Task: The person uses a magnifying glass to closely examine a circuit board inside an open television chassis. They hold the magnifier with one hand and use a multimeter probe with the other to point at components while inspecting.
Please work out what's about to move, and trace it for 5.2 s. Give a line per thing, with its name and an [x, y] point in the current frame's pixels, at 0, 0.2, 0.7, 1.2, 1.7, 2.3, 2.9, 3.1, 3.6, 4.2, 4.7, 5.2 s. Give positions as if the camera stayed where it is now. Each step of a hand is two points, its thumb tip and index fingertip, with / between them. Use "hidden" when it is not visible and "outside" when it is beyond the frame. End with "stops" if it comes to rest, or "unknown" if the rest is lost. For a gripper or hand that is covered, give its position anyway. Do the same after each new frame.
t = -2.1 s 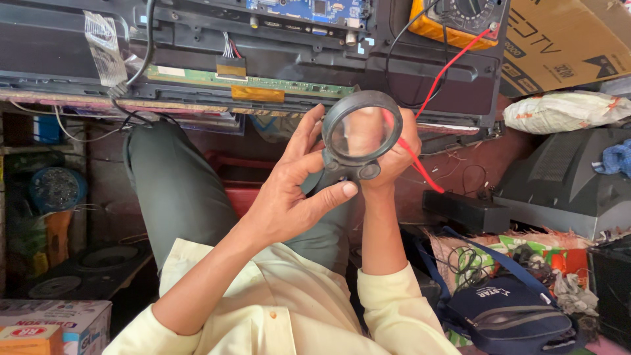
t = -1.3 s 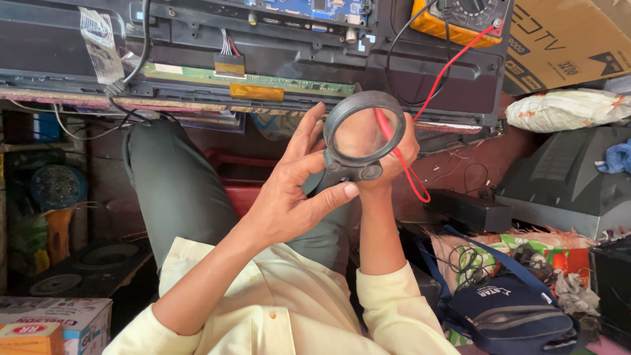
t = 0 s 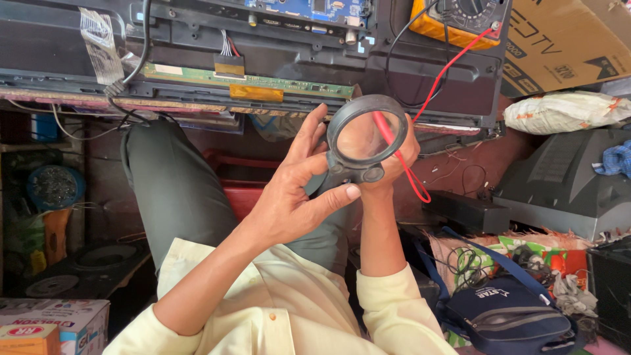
black magnifying glass: [366, 136] [366, 137] [358, 141] [360, 139] [362, 136] [364, 132] [361, 134] [356, 136] [351, 143] [358, 133] stops
red multimeter probe: [388, 138] [387, 138] [383, 151] [384, 140] [383, 134] [381, 134] [376, 135] [372, 137] [371, 140] [378, 139] [376, 136] [370, 143]
right hand: [348, 125]/[375, 107] [348, 127]/[375, 110] [354, 129]/[374, 119] [362, 119]/[374, 119] [347, 126]/[373, 115] [341, 128]/[367, 112] [350, 131]/[367, 114] [353, 138]/[368, 114] [346, 133]/[363, 124] [351, 116]/[363, 110] [344, 125]/[364, 113] [342, 125]/[361, 110]

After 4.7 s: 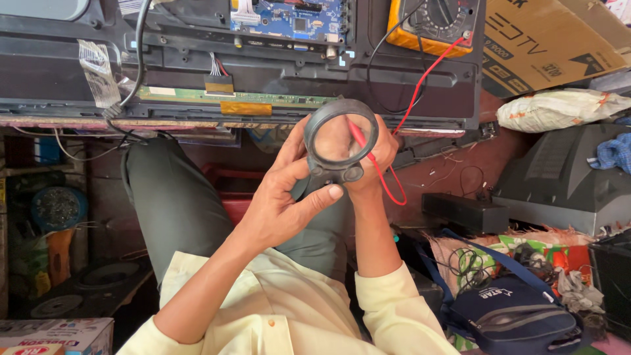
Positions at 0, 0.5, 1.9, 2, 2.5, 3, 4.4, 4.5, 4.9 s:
red multimeter probe: [362, 141] [357, 149] [346, 156] [345, 155] [349, 154] [352, 151] [353, 155] stops
right hand: [330, 132]/[349, 119] [328, 132]/[345, 117] [331, 133]/[345, 121] [330, 133]/[345, 121] [337, 125]/[351, 113] [336, 129]/[350, 114] [333, 139]/[343, 122] [334, 137]/[343, 120] [343, 128]/[350, 117]

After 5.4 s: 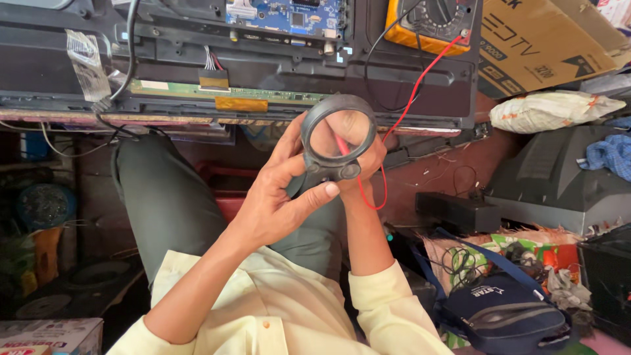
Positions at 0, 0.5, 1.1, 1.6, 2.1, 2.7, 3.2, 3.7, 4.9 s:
red multimeter probe: [344, 149] [343, 147] [341, 146] [343, 148] [351, 146] [346, 147] [347, 148] [359, 156] [346, 143]

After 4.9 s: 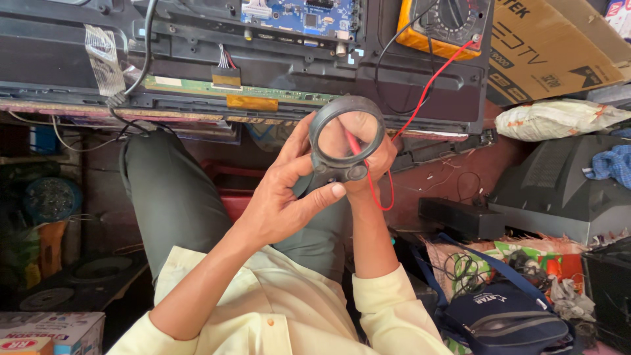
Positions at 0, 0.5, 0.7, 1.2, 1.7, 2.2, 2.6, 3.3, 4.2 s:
black magnifying glass: [346, 137] [346, 140] [342, 140] [345, 139] [352, 135] [351, 136] [348, 137] [321, 144] [239, 122]
red multimeter probe: [355, 146] [356, 148] [355, 148] [375, 159] [373, 147] [366, 142] [363, 144] [359, 161] [276, 121]
left hand: [341, 193]/[348, 162] [342, 194]/[349, 163] [340, 193]/[346, 165] [341, 192]/[347, 160] [345, 192]/[349, 158] [345, 193]/[350, 160] [342, 194]/[347, 161] [315, 201]/[318, 171] [251, 180]/[250, 148]
right hand: [339, 124]/[351, 115] [335, 128]/[348, 116] [334, 132]/[346, 117] [353, 121]/[360, 124] [347, 118]/[360, 114] [345, 119]/[357, 113] [346, 119]/[354, 114] [335, 130]/[344, 128] [263, 131]/[278, 121]

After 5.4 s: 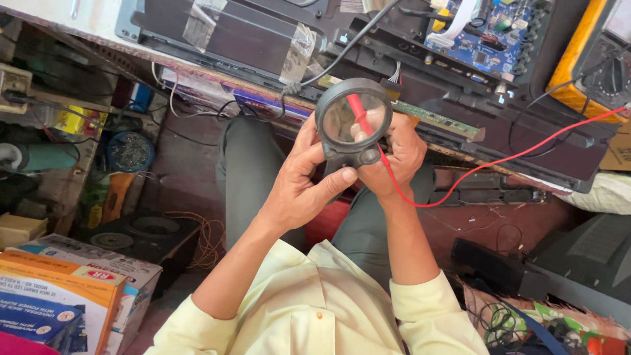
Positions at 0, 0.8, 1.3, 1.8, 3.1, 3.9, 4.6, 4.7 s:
black magnifying glass: [353, 121] [342, 119] [348, 126] [368, 130] hidden [398, 138] stops
red multimeter probe: [364, 122] [356, 120] [415, 136] [448, 149] [447, 147] [453, 154] [479, 160] [480, 157]
left hand: [353, 178]/[357, 148] [343, 176]/[347, 144] [351, 177]/[358, 148] [368, 181]/[378, 156] unknown
right hand: [358, 127]/[373, 120] [351, 131]/[364, 125] [406, 149]/[412, 129] [435, 145]/[436, 131] [430, 146]/[436, 128] [433, 149]/[440, 133] [452, 144]/[465, 136] [453, 141]/[464, 134]

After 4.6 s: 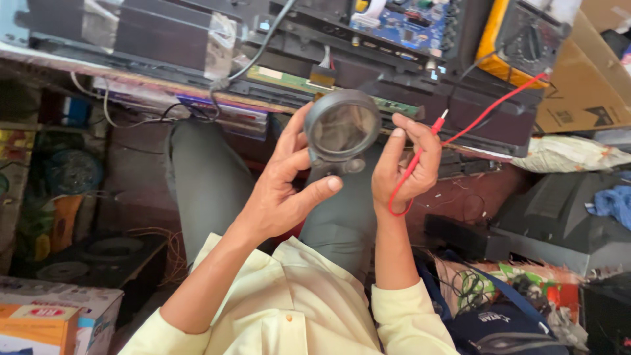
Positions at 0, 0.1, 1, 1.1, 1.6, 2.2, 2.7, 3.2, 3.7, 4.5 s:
red multimeter probe: [426, 144] [426, 140] [370, 137] [366, 138] [352, 144] [346, 139] stops
right hand: [399, 130]/[410, 121] [400, 128]/[409, 120] [354, 125]/[362, 114] [346, 120]/[356, 113] [333, 129]/[348, 110] [330, 131]/[346, 113] [330, 130]/[346, 112] [330, 128]/[345, 112] [330, 128]/[346, 111] [337, 122]/[352, 108]

